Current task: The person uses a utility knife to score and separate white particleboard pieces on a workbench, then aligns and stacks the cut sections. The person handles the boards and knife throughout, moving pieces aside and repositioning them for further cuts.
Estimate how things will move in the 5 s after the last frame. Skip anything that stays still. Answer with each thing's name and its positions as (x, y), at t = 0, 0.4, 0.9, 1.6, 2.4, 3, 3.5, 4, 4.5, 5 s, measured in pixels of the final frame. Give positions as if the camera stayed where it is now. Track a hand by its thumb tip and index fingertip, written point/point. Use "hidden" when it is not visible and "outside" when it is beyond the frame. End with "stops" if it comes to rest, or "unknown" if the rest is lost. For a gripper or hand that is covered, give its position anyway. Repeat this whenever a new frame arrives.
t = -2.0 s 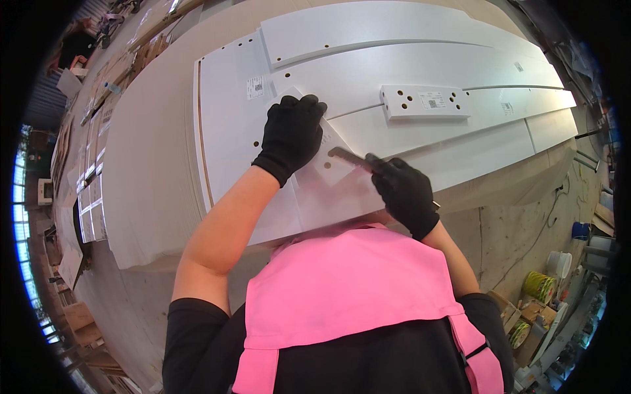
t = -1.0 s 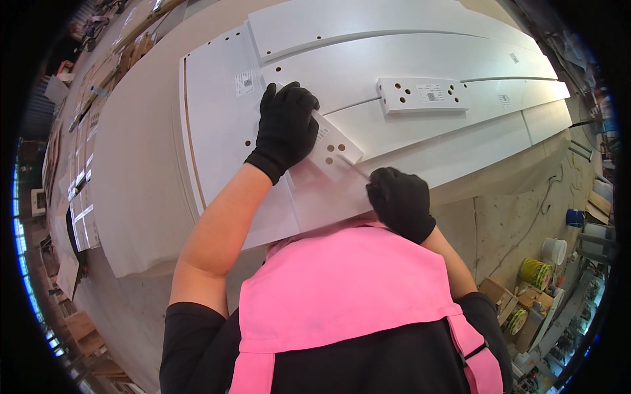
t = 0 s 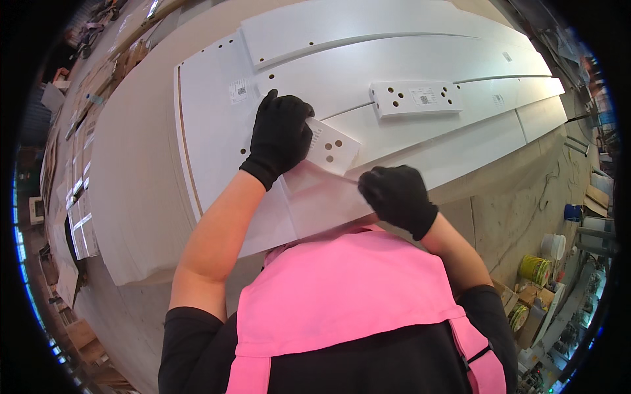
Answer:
utility knife: (363, 184) (389, 149) (435, 168) (403, 173) (364, 153) (388, 152) (363, 138) (337, 186) (389, 165) (363, 166)
small white drilled block: (310, 140) (309, 136) (298, 142) (300, 149) (301, 151) (304, 139) (307, 151) (311, 141) (309, 128) (307, 131)
left hand: (298, 124)/(308, 114) (296, 121)/(306, 111) (304, 166)/(318, 120) (300, 170)/(314, 123) (300, 175)/(314, 124) (313, 155)/(305, 116) (290, 139)/(293, 127) (289, 129)/(292, 112) (322, 119)/(324, 110) (332, 116)/(326, 115)
right hand: (372, 177)/(377, 177) (387, 158)/(391, 161) (439, 151)/(428, 157) (404, 182)/(396, 171) (365, 165)/(365, 152) (390, 163)/(387, 154) (368, 149)/(362, 132) (350, 191)/(336, 176) (394, 176)/(389, 153) (371, 173)/(366, 153)

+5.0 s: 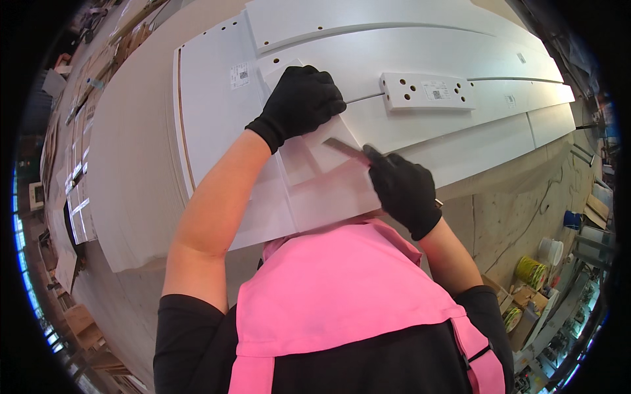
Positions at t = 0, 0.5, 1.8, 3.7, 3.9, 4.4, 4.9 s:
utility knife: (369, 160) (418, 141) (386, 146) (487, 38) (487, 41) (467, 33) (452, 34)
small white drilled block: (312, 120) (300, 127) (239, 126) stops
long wide white board: (373, 12) (373, 12) (373, 12) (376, 8) (376, 5) (339, 2) (295, 13)
left hand: (339, 106)/(332, 104) (292, 139)/(321, 100) (198, 225)/(194, 204) (261, 70)/(252, 49) (265, 45)/(243, 47) (206, 63)/(193, 77) (191, 82)/(171, 81)
right hand: (377, 167)/(373, 147) (421, 152)/(418, 135) (391, 160)/(383, 140) (476, 40)/(478, 43) (480, 39)/(483, 45) (458, 31)/(465, 40) (444, 35)/(452, 42)

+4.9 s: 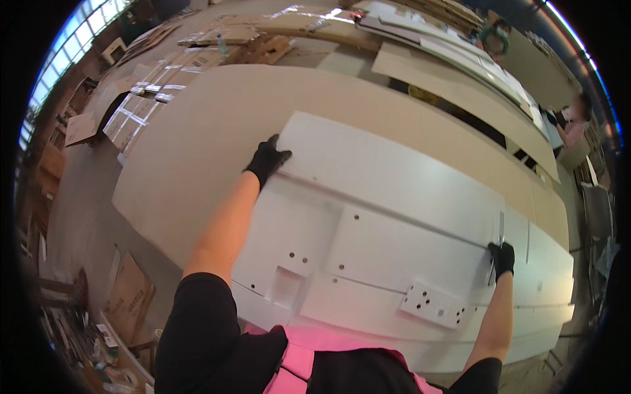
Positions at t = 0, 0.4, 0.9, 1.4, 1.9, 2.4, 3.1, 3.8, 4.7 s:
utility knife: (498, 246) (500, 258) (502, 304) (499, 296) (470, 285) (460, 286) (476, 304) (458, 295) (454, 295)
long wide white board: (424, 256) (424, 256) (432, 261) (425, 257) (381, 241) (369, 232) (378, 224) stops
long narrow white board: (409, 323) (409, 323) (409, 323) (409, 323) (409, 323) (409, 323) (409, 323) (355, 297) (346, 289)
left hand: (288, 154)/(275, 134) (344, 249)/(363, 219) (330, 220)/(348, 210) (327, 202)/(343, 205) (267, 181)/(277, 177) (251, 173)/(271, 171) (323, 312)/(353, 279) (242, 269)/(237, 232) (244, 234)/(244, 224)
right hand: (490, 244)/(493, 252) (491, 257)/(493, 262) (496, 313)/(503, 303) (500, 300)/(499, 294) (476, 295)/(474, 283) (467, 293)/(463, 286) (473, 310)/(475, 298) (457, 301)/(461, 289) (457, 299)/(458, 294)

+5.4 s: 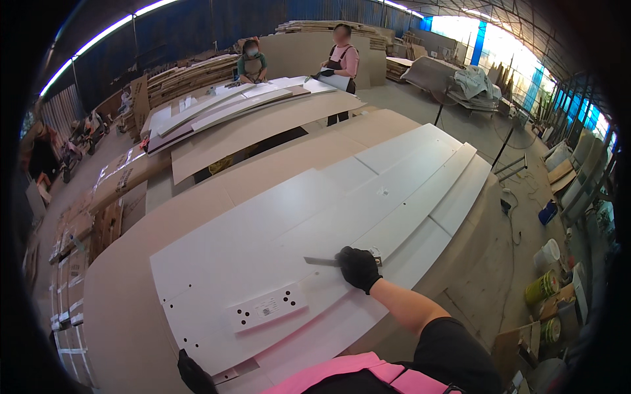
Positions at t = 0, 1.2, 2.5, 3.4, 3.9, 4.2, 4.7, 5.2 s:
utility knife: (340, 262) (314, 279) (320, 286) (320, 292) (337, 284) (345, 279) (347, 280) (348, 274)
small white drilled block with label: (267, 307) (288, 286) (263, 298) (263, 316) (287, 302) (290, 280) (294, 278) (298, 271)
long narrow white board: (291, 321) (243, 351) stops
short white drilled board: (246, 384) (246, 384) (246, 384) (246, 384) (246, 384) outside outside outside
left hand: (187, 358)/(181, 351) (287, 319)/(265, 290) (242, 329)/(248, 324) (253, 349)/(249, 334) (213, 390)/(198, 384) outside/(195, 387) outside/(245, 373) (143, 393)/(145, 368)
right hand: (339, 261)/(341, 260) (309, 286)/(310, 291) (313, 286)/(296, 273) (311, 302)/(306, 297) (322, 281)/(317, 279) (330, 267)/(328, 268) (333, 268)/(331, 268) (336, 263)/(334, 261)

